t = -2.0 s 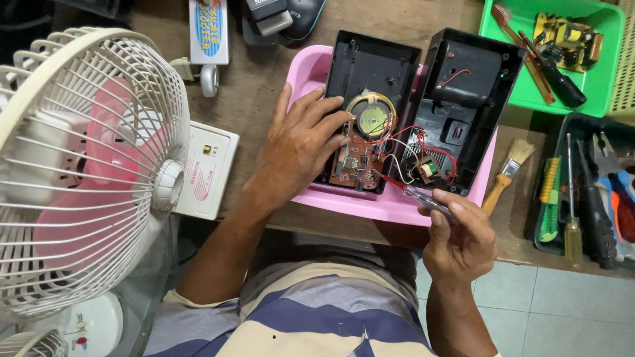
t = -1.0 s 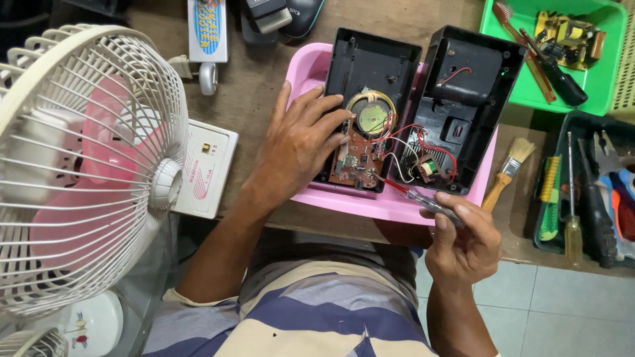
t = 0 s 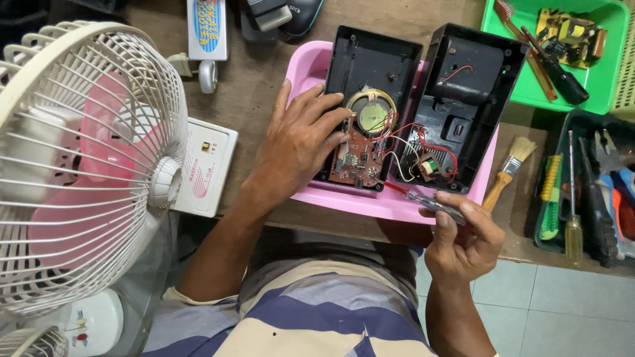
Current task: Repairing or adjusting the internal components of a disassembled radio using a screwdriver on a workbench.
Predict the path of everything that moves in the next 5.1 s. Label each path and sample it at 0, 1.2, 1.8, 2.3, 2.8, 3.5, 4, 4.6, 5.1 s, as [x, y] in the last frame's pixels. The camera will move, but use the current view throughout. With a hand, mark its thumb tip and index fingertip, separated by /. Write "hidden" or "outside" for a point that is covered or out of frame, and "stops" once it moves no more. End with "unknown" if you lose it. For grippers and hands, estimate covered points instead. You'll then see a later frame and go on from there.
clear-handled tester screwdriver with red shaft: [423, 199] [440, 198] [438, 193] [440, 191] [444, 196] [443, 202] [438, 208] [434, 199] [429, 198]
right hand: [446, 217]/[469, 210] [470, 198]/[492, 186] [462, 190]/[485, 178] [466, 193]/[488, 180] [471, 195]/[494, 183] [476, 206]/[504, 201] [468, 214]/[495, 210] [463, 209]/[490, 206] [456, 209]/[484, 208]

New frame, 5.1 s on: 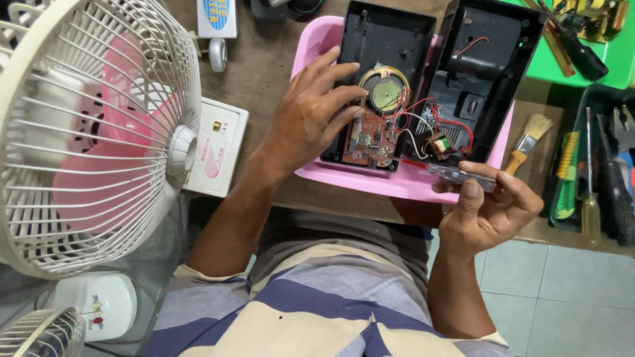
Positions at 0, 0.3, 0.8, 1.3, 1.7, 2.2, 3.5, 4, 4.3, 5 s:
clear-handled tester screwdriver with red shaft: [446, 173] [442, 174] [439, 177] [441, 176] [441, 175] [449, 179] [451, 179] [466, 185] [511, 156] hidden
left hand: [362, 111]/[363, 92] [362, 112]/[363, 93] [359, 116]/[361, 89] [359, 114]/[361, 91] [358, 112]/[360, 89] [357, 115]/[360, 92] [356, 108]/[356, 84] [346, 133]/[334, 94] [345, 148]/[333, 122] [348, 150]/[337, 123]
right hand: [475, 182]/[504, 181] [469, 184]/[499, 184] [463, 189]/[495, 187] [462, 188]/[494, 188] [464, 187]/[489, 179] [475, 189]/[499, 187] [476, 189]/[499, 186] [503, 192]/[527, 182] [537, 142]/[519, 139] [361, 91]/[364, 80]

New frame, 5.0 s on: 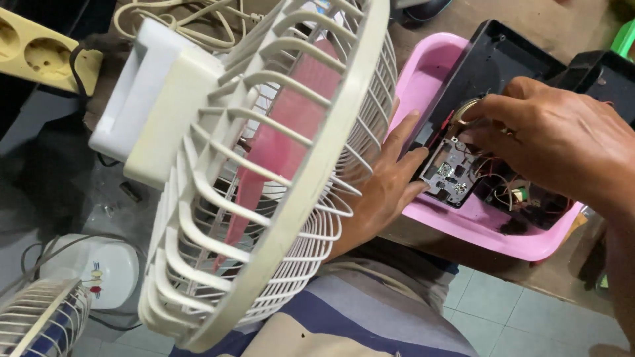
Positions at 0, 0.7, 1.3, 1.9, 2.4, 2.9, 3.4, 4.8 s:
clear-handled tester screwdriver with red shaft: hidden hidden hidden [620, 244] [582, 242] [534, 224] [553, 218] [543, 253]
left hand: [424, 182]/[424, 154] [396, 176]/[422, 136] [423, 186]/[409, 167] [425, 198]/[474, 128] [427, 201]/[480, 129] [430, 203]/[482, 130] [435, 196]/[484, 124] [458, 174]/[488, 126]
right hand: [469, 131]/[468, 117] [471, 131]/[465, 122] [486, 132]/[477, 111] [597, 249]/[611, 219] [557, 238]/[573, 220] [518, 226]/[537, 213] [528, 216]/[552, 203] [626, 288]/[560, 258]

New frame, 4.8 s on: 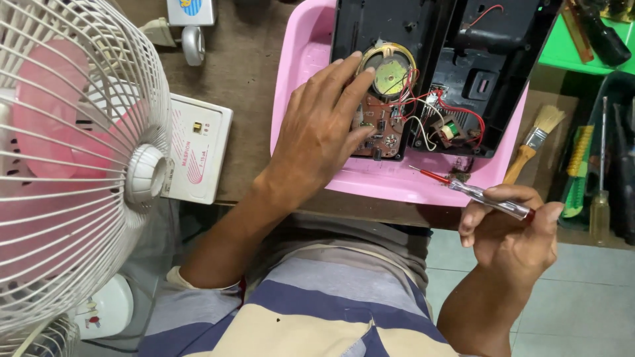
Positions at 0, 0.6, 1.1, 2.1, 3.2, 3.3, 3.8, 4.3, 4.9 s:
clear-handled tester screwdriver with red shaft: [474, 192] [475, 205] [471, 215] [456, 179] [449, 163] [446, 161] stops
left hand: [370, 132]/[370, 75] [368, 150]/[369, 154] [377, 156]/[369, 159] [365, 130]/[362, 71] [364, 132]/[362, 76] stops
right hand: [556, 209]/[491, 194] [555, 224]/[490, 207] [553, 237]/[485, 217] [525, 205]/[473, 181] [515, 189]/[466, 165] [514, 186]/[463, 162] [517, 182]/[463, 158] [517, 184]/[461, 160] [513, 186]/[460, 163]

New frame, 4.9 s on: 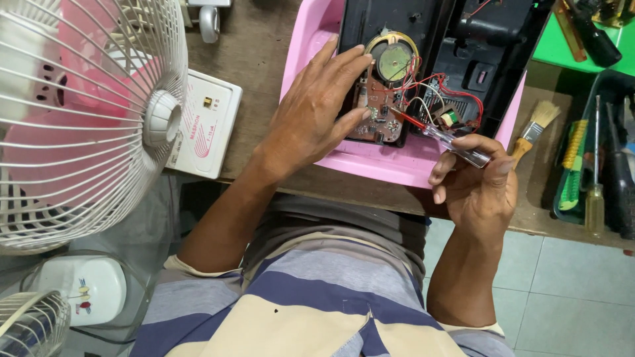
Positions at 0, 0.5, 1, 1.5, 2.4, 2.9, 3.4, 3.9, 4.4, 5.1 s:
clear-handled tester screwdriver with red shaft: [443, 139] [452, 138] [449, 138] [448, 143] [441, 154] [428, 150] [421, 155] [432, 156] stops
left hand: [368, 113]/[369, 58] [368, 112]/[368, 56] [368, 113]/[368, 56] [367, 113]/[368, 56] [361, 100]/[369, 57] [359, 99]/[368, 57] [359, 100]/[368, 56] [359, 100]/[368, 56] [377, 129]/[370, 57] [376, 122]/[370, 57]
right hand: [510, 161]/[459, 144] [523, 160]/[469, 140] [519, 159]/[464, 140] [517, 165]/[462, 146] [510, 179]/[458, 155] [486, 178]/[440, 154] [459, 180]/[427, 162] [478, 182]/[438, 165] [486, 179]/[445, 159] [488, 182]/[444, 160]

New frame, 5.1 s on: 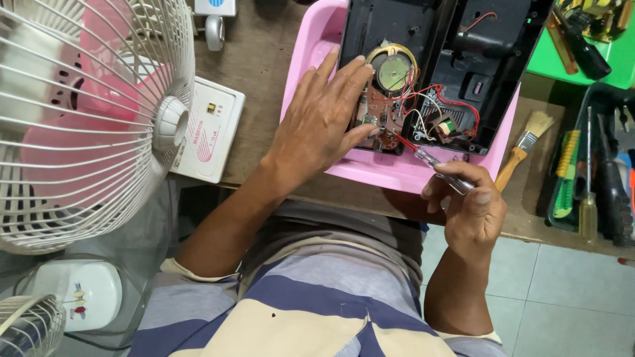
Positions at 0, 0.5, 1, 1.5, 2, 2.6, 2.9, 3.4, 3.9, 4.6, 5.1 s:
clear-handled tester screwdriver with red shaft: [432, 162] [437, 165] [430, 169] [430, 167] [440, 158] [438, 155] [437, 154] [434, 155] [433, 153] [433, 156] [445, 151]
left hand: [376, 131]/[370, 69] [375, 130]/[369, 69] [374, 131]/[370, 69] [374, 130]/[369, 69] [374, 131]/[369, 69] [373, 130]/[368, 68] [372, 130]/[368, 67] [370, 130]/[369, 67] [375, 128]/[373, 65] [374, 128]/[374, 67] [371, 115]/[371, 65]
right hand: [484, 190]/[441, 169] [491, 194]/[448, 173] [475, 194]/[436, 180] [465, 191]/[438, 174] [475, 176]/[466, 158] [471, 170]/[463, 153] [470, 173]/[464, 152] [458, 176]/[458, 148] [449, 174]/[445, 149] [449, 179]/[445, 152] [467, 167]/[465, 144]

